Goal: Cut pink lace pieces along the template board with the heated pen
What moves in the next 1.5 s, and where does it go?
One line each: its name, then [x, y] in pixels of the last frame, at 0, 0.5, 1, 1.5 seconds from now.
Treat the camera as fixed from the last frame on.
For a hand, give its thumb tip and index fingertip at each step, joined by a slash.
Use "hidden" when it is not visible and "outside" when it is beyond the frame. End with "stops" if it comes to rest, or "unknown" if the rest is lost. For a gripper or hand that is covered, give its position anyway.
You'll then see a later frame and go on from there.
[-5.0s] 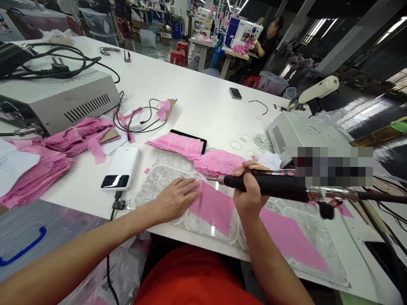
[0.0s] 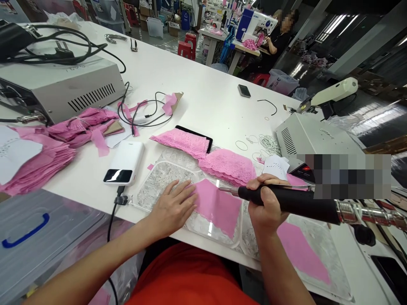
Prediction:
heated pen with black handle: [299, 204] [271, 187] [263, 186] [255, 189]
left hand: [194, 202]/[199, 196] [183, 209]/[189, 201] stops
right hand: [263, 187]/[267, 184] [241, 176]/[246, 173] [234, 176]/[238, 175] [226, 180]/[230, 177]

